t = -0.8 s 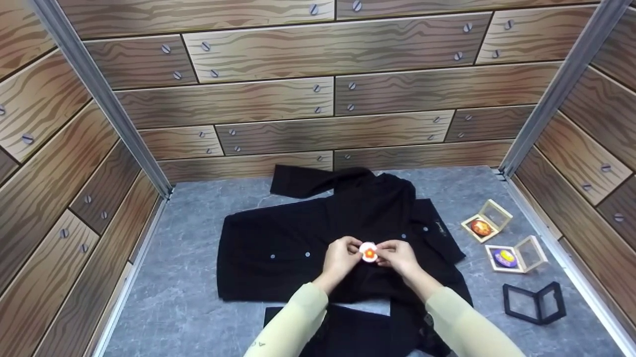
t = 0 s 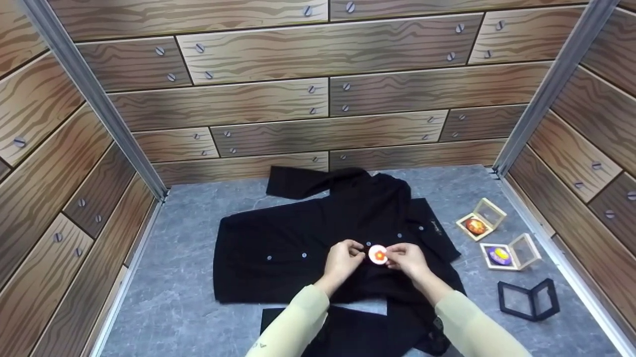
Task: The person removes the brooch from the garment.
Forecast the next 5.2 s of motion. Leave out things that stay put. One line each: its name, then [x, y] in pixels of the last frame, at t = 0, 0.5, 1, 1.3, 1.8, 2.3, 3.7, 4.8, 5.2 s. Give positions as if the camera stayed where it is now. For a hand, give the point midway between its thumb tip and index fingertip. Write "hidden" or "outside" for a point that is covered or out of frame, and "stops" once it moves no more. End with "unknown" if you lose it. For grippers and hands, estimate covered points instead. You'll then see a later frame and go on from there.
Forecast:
round white brooch with an orange-red flower: [378, 255] [389, 257] [400, 258] [407, 259] [421, 261] [428, 265] [460, 275] [491, 283] [496, 289]
left hand: [370, 254] [376, 257] [381, 259] [382, 260] [386, 262] [388, 265] [397, 269] [404, 271] [407, 271]
right hand: [391, 256] [402, 259] [412, 259] [418, 261] [432, 264] [440, 268] [471, 278] [502, 289] [507, 296]

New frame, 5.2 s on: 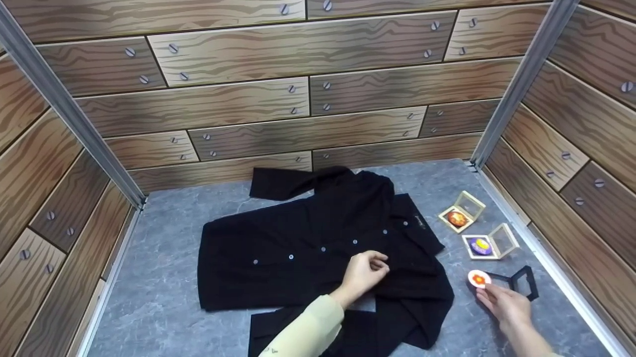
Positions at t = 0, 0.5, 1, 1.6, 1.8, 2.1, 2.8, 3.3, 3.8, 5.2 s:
round white brooch with an orange-red flower: [479, 279] [490, 283] [498, 290] stops
left hand: [393, 267] [393, 267] [392, 268] [387, 266] [385, 266] [383, 266] [377, 264] [371, 258] [363, 254] unknown
right hand: [489, 285] [499, 290] [506, 296] [505, 297] [505, 297] [497, 290] [478, 272] [461, 260] [439, 247] unknown

